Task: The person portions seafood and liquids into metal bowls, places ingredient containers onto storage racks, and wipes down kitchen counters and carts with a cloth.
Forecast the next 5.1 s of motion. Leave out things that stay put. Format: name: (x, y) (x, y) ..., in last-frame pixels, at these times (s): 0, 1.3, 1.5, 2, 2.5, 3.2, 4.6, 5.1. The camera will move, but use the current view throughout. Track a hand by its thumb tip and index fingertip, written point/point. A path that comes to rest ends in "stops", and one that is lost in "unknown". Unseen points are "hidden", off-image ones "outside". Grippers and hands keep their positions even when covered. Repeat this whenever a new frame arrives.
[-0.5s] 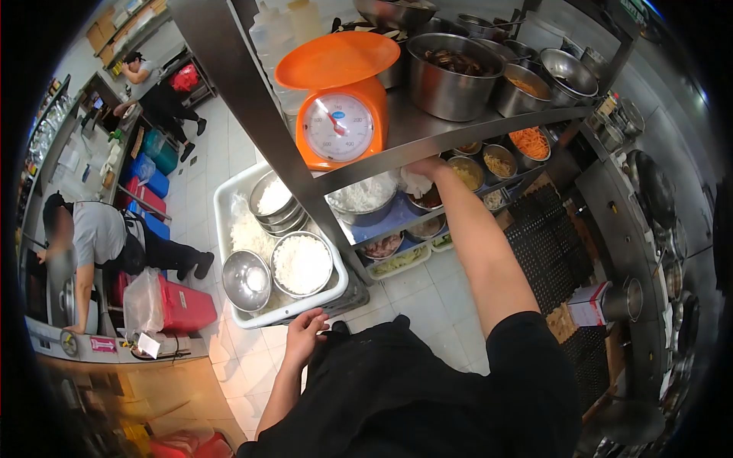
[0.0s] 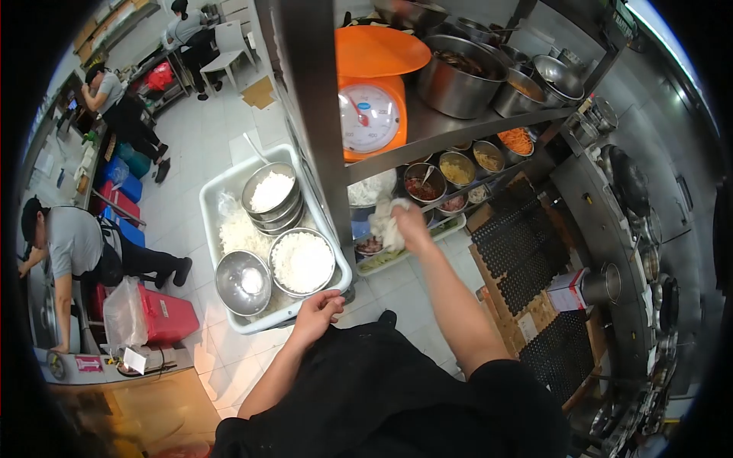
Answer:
white cleaning cloth: (387, 226) (314, 234) (290, 228) (455, 188) (503, 133) (419, 215) (278, 80) (296, 164)
translucent squeeze bottle with white cap: (294, 47) (294, 47) (294, 47) (294, 47) (294, 47) (294, 47) (161, 140) (260, 39)
left hand: (338, 298)/(339, 294) (325, 223)/(319, 218) (300, 213)/(300, 218) (319, 264)/(314, 230) (307, 247)/(306, 226) (284, 81)/(276, 72) (161, 136)/(146, 119) (257, 25)/(232, 22)
right hand: (392, 209)/(386, 206) (377, 329)/(374, 325) (363, 310)/(358, 304) (459, 184)/(456, 168) (514, 119)/(524, 120) (440, 206)/(459, 164) (303, 87)/(295, 87) (319, 160)/(319, 146)

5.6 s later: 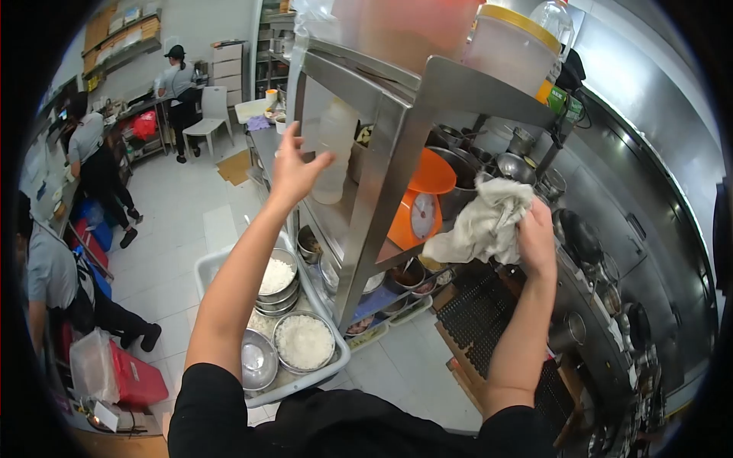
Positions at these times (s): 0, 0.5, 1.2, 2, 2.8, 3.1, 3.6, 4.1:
white cleaning cloth: (487, 224) (424, 250) (381, 444) hidden hidden hidden hidden hidden
left hand: (331, 157)/(298, 126) (273, 318)/(260, 294) (283, 424)/(287, 414) unknown
right hand: (506, 216)/(490, 196) (421, 250)/(444, 236) (392, 446)/(389, 440) unknown

